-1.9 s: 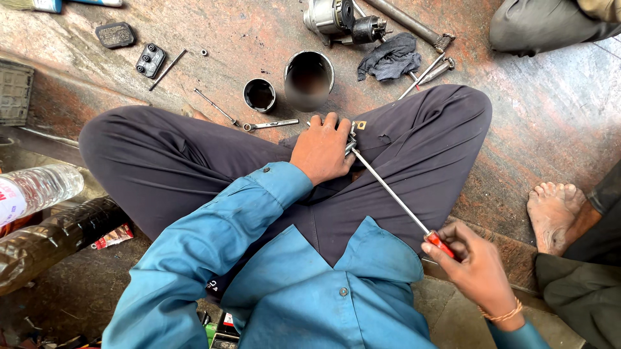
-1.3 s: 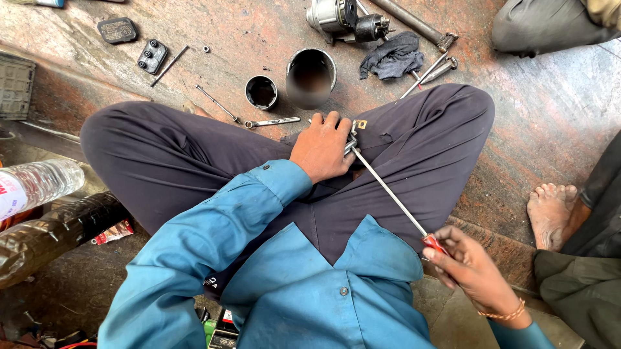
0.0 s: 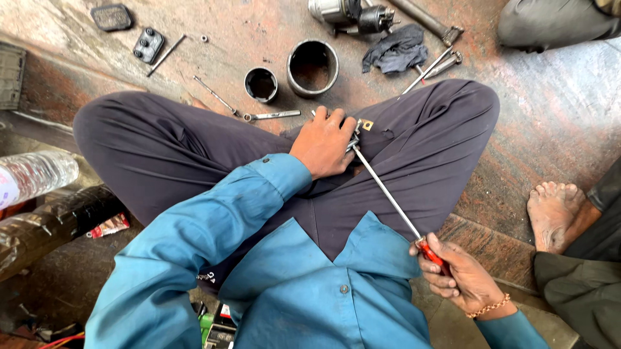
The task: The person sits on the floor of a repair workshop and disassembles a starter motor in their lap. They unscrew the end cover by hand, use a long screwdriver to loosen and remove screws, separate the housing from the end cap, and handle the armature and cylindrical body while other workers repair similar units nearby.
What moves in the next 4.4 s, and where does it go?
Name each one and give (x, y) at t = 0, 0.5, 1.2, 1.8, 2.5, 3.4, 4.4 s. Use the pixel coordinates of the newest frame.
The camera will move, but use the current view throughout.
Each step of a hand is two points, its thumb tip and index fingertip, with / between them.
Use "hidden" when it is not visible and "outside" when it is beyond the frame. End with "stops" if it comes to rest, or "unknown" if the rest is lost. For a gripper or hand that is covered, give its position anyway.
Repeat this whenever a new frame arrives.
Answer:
long red-handled screwdriver: (402, 211) (399, 204) (389, 205) (387, 205) (428, 170) (382, 76) (388, 73)
armature with silver end cap: (344, 137) (343, 136) (341, 133) (341, 133) (336, 128) (269, 74) (304, 71)
left hand: (350, 154)/(349, 123) (348, 158)/(344, 124) (345, 151)/(345, 121) (344, 151)/(345, 121) (349, 141)/(335, 114) (288, 67)/(279, 58) (311, 99)/(293, 59)
right hand: (436, 235)/(416, 255) (421, 243)/(427, 236) (413, 239)/(412, 261) (415, 229)/(414, 259) (446, 209)/(431, 226) (397, 80)/(406, 68) (315, 84)/(317, 47)

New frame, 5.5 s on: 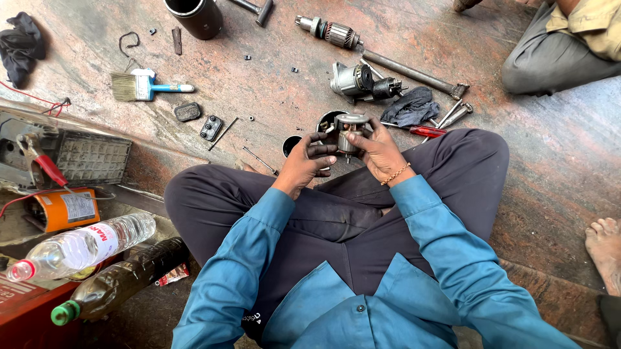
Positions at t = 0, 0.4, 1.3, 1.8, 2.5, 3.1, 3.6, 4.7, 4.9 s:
armature with silver end cap: (349, 136) (354, 136) (359, 129) (364, 129) (372, 122) (368, 118) (343, 131) (314, 148) (308, 144)
black notched cylindrical motor housing: (292, 146) (292, 146) (297, 151) (309, 141) (367, 204) (350, 186) (352, 190) (338, 177) (337, 176)
left hand: (334, 159)/(326, 136) (325, 146)/(317, 123) (282, 176)/(314, 133) (297, 146)/(298, 114) (355, 194)/(350, 140) (343, 145)/(346, 158) (342, 139)/(359, 145) (313, 138)/(340, 146) (307, 133)/(336, 136)
right hand: (348, 133)/(352, 110) (355, 123)/(349, 118) (362, 119)/(345, 117) (369, 121)/(351, 118) (381, 115)/(359, 114) (365, 116)/(362, 105) (343, 129)/(341, 105) (357, 186)/(344, 141) (359, 180)/(344, 140)

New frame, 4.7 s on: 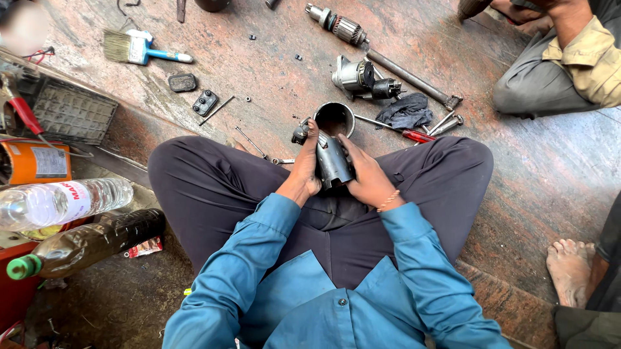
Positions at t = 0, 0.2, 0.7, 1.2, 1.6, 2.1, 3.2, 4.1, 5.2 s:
armature with silver end cap: (309, 136) (303, 131) (312, 128) (318, 126) (321, 118) (324, 117) (336, 116) stops
black notched cylindrical motor housing: (333, 161) (332, 159) (339, 155) (343, 155) (347, 152) (350, 150) (352, 144) (349, 140) (344, 138)
left hand: (310, 125)/(334, 138) (304, 119)/(331, 128) (325, 125)/(332, 135) (331, 127)/(333, 138) (342, 125)/(336, 116) (347, 117)/(330, 107) (366, 133)/(327, 98) (349, 118)/(334, 116) (309, 113)/(337, 111)
right hand: (345, 180)/(339, 132) (348, 173)/(339, 131) (345, 162)/(341, 130) (341, 162)/(343, 128) (353, 138)/(346, 120) (354, 140)/(352, 121) (365, 135)/(359, 118) (353, 142)/(358, 118) (352, 149)/(355, 122)

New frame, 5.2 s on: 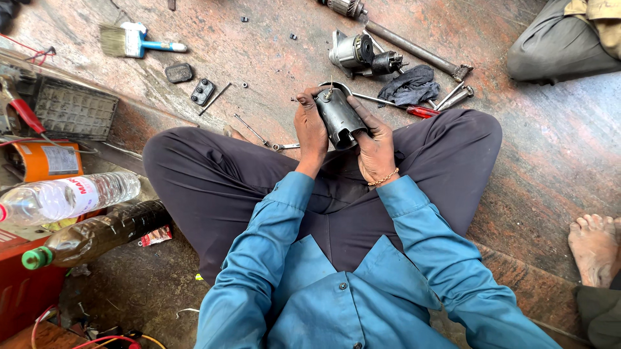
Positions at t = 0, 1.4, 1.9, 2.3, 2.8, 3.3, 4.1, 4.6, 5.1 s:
armature with silver end cap: (328, 97) (345, 154) (339, 151) (335, 149) (333, 149) (335, 149) (358, 145) (363, 153) (359, 149)
black notched cylindrical motor housing: (341, 118) (342, 144) (342, 144) (334, 141) (333, 142) (334, 141) (362, 135) (368, 141) (362, 137)
starter drive housing with solenoid: (362, 54) (362, 54) (362, 54) (362, 54) (362, 54) (362, 54) (362, 54) (362, 55) (314, 69)
left hand: (301, 93)/(332, 90) (315, 118)/(333, 118) (319, 122)/(329, 121) (307, 116)/(331, 119) (296, 116)/(326, 119) (301, 115)/(329, 117) (318, 109)/(302, 105) (392, 57)/(408, 54) (332, 30)/(327, 20)
right hand: (350, 129)/(352, 100) (349, 112)/(341, 115) (346, 120)/(344, 121) (326, 141)/(343, 111) (323, 160)/(337, 112) (327, 161)/(334, 110) (392, 115)/(350, 120) (397, 124)/(357, 127) (393, 116)/(353, 119)

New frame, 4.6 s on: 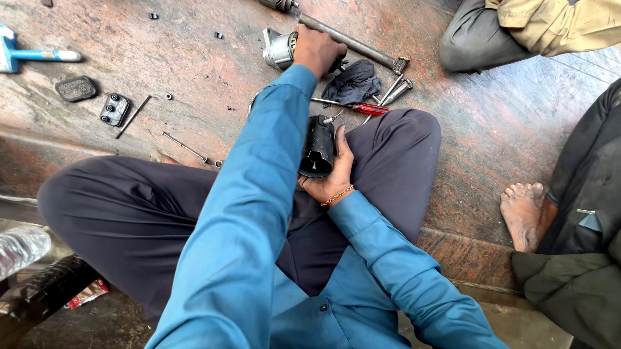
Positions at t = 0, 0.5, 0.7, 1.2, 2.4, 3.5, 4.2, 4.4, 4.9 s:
armature with silver end cap: (315, 161) (311, 158) (309, 158) (311, 153) (311, 151) (329, 121) (311, 86) (323, 94) (342, 97)
black notched cylindrical motor housing: (318, 147) (312, 145) (310, 143) (313, 140) (314, 140) (330, 116) (327, 69) (328, 85) (339, 88)
starter drive housing with solenoid: (299, 50) (249, 70) (216, 75) (202, 67) (266, 109) stops
left hand: (331, 54)/(346, 50) (263, 27)/(255, 17) (203, 32)/(183, 39) (171, 25)/(153, 43) (261, 117)/(225, 83) (251, 136)/(244, 88) (252, 133)/(248, 87) stops
right hand: (345, 127)/(305, 133) (340, 121)/(299, 127) (336, 120)/(297, 127) (341, 117)/(297, 129) (343, 117)/(298, 124) (360, 102)/(315, 102) (349, 58)/(329, 47) (356, 71)/(326, 65) (373, 71)/(325, 68)

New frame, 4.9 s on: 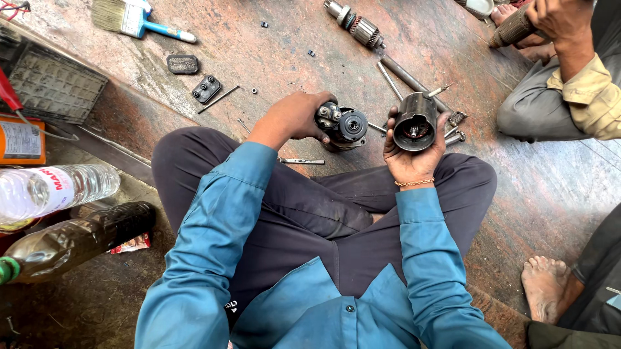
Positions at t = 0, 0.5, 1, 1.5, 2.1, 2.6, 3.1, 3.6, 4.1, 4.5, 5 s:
long red-handled screwdriver: (379, 129) (379, 129) (379, 129) (400, 139) (468, 102) (397, 287) (392, 285) (395, 279) (395, 274) (395, 284) (432, 183)
armature with silver end cap: (415, 130) (407, 157) (340, 208) (346, 201) (340, 189) (345, 187) (347, 189) (351, 187) (353, 191) (352, 192) (343, 178)
black notched cylindrical motor housing: (415, 122) (399, 145) (341, 191) (347, 188) (340, 179) (343, 179) (345, 181) (347, 179) (348, 182) (348, 181) (343, 176)
left hand: (324, 142)/(333, 101) (339, 148)/(338, 136) (342, 169)/(342, 171) (352, 165)/(344, 169) (334, 153)/(338, 159) (334, 155)/(332, 161) (338, 156)/(334, 162) (344, 154)/(336, 162) (348, 158)/(339, 163) (347, 157)/(338, 162) (329, 148)/(344, 160)
right hand: (451, 115)/(407, 103) (425, 132)/(381, 132) (396, 144)/(395, 127) (378, 137)/(378, 121) (454, 104)/(480, 83) (401, 270)/(383, 256) (382, 260)/(365, 243) (383, 253)/(365, 233) (383, 255)/(361, 235) (381, 260)/(361, 238) (429, 160)/(419, 145)

